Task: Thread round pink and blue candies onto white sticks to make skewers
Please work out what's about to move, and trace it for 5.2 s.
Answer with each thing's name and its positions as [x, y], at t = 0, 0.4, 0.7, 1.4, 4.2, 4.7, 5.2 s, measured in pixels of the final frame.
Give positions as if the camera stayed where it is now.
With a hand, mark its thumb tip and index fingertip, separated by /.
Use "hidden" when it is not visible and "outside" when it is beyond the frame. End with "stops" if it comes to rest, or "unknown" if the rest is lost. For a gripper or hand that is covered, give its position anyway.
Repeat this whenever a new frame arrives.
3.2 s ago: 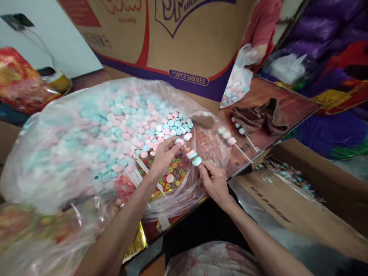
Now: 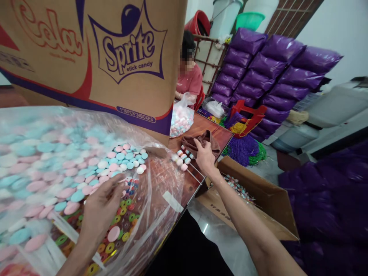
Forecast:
brown cloth: [201, 143] [205, 139] [216, 138] [219, 144] stops
right hand: [198, 152]/[196, 143] [209, 140]/[207, 139] [215, 141]/[218, 136] [156, 222]/[148, 222] unknown

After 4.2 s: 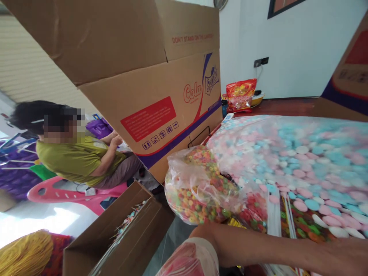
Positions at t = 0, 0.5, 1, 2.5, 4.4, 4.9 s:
round pink candy: hidden hidden outside [352, 269] [313, 254] [336, 275]

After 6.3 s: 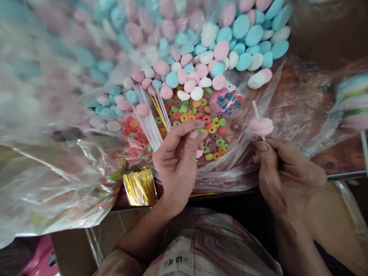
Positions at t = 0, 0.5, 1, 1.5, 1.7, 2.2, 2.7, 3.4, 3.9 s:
white stick: [262, 133] [257, 129] [264, 130] [263, 130] [263, 127] [216, 155] [205, 163] [192, 164] [202, 165]
round pink candy: [261, 126] [256, 126] [264, 126] [262, 126] [262, 124] [215, 154] [203, 156] [189, 161] [201, 162]
left hand: [199, 128]/[201, 122] [189, 123]/[200, 128] [197, 131]/[204, 124] [206, 126]/[211, 119] [206, 127]/[214, 123] [199, 151]/[189, 132] [191, 154]/[197, 148] [168, 156]/[162, 142] [195, 168]/[194, 158]
right hand: [263, 143]/[253, 143] [264, 144]/[250, 146] [270, 146]/[254, 151] [268, 146]/[252, 149] [267, 145]/[251, 146] [233, 174]/[217, 161] [211, 175]/[201, 178] [200, 180]/[197, 183] [205, 178]/[201, 181]

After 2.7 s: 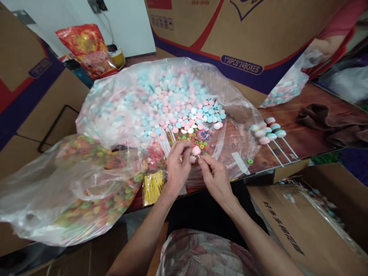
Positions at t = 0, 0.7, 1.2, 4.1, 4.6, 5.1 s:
white stick: [198, 155] [191, 159] [197, 159] hidden [217, 148] [214, 148]
round pink candy: [196, 151] [190, 157] [196, 157] hidden [216, 147] [215, 148]
left hand: [191, 147]/[193, 145] [181, 148]/[178, 143] [193, 148]/[192, 151] unknown
right hand: [201, 159]/[197, 167] [196, 166]/[195, 174] [198, 164]/[197, 172] unknown

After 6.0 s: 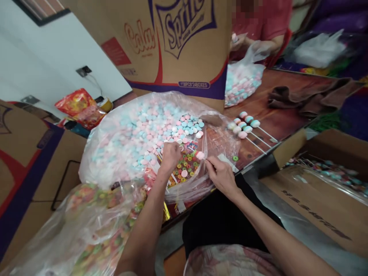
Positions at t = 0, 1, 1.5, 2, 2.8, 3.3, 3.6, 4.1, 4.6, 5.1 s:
white stick: [201, 156] [203, 159] [201, 159] [201, 160] [193, 171] [193, 172] [193, 172] [189, 173] [183, 161] [209, 157]
round pink candy: [200, 156] [201, 157] [200, 158] [200, 159] [191, 170] [192, 171] [191, 171] [188, 172] [188, 167] [210, 158]
round white candy: hidden [179, 162] [177, 160] [179, 162] [172, 161] [177, 162] [179, 162] [180, 163] [185, 162] [204, 152]
left hand: [182, 147]/[182, 149] [178, 161]/[177, 161] [178, 160]/[178, 155] [182, 161]/[180, 155] [174, 162]/[172, 156] [179, 163]/[177, 158] [178, 165]/[181, 158] [178, 165]/[180, 158] [184, 166]/[186, 159] [185, 152]/[190, 152]
right hand: [206, 162]/[206, 167] [207, 163]/[207, 169] [206, 163]/[206, 168] [205, 164]/[205, 168] [199, 176]/[196, 176] [197, 177]/[196, 180] [196, 175]/[198, 182] [190, 176]/[194, 185] [189, 168]/[190, 177] [217, 163]/[213, 165]

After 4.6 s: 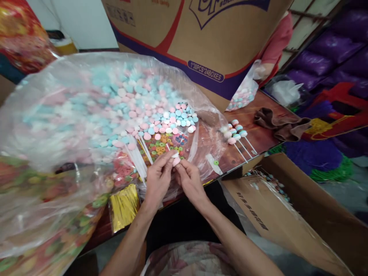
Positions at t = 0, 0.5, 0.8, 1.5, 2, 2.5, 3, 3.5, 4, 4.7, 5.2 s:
white stick: [173, 154] [199, 155] [200, 156] [201, 155] [200, 156] [188, 161] [187, 162] [185, 166] [193, 159] [191, 160] [194, 158]
round pink candy: [177, 162] [200, 157] [201, 157] [202, 156] [201, 157] [190, 162] [188, 163] [187, 169] [194, 161] [192, 162] [195, 160]
round white candy: [175, 156] [196, 149] [196, 150] [197, 148] [196, 149] [182, 155] [181, 156] [185, 162] [190, 154] [186, 154] [190, 152]
small green candy ring: hidden hidden hidden hidden hidden [172, 147] [176, 152] [183, 158] [186, 150] [182, 151] [186, 148]
left hand: [173, 160]/[176, 153] [174, 144]/[179, 146] [177, 150]/[181, 150] [170, 144]/[176, 141] [173, 155]/[177, 159] [178, 151]/[171, 144] [177, 153]/[176, 150] [183, 155]/[177, 152] [166, 130]/[170, 129] [170, 133]/[174, 133] [181, 130]/[179, 125]
right hand: [178, 163]/[176, 174] [208, 163]/[201, 164] [208, 163]/[202, 165] [209, 163]/[203, 164] [208, 163]/[202, 163] [198, 169]/[191, 168] [195, 168]/[191, 174] [190, 172]/[186, 178] [199, 164]/[194, 167] stops

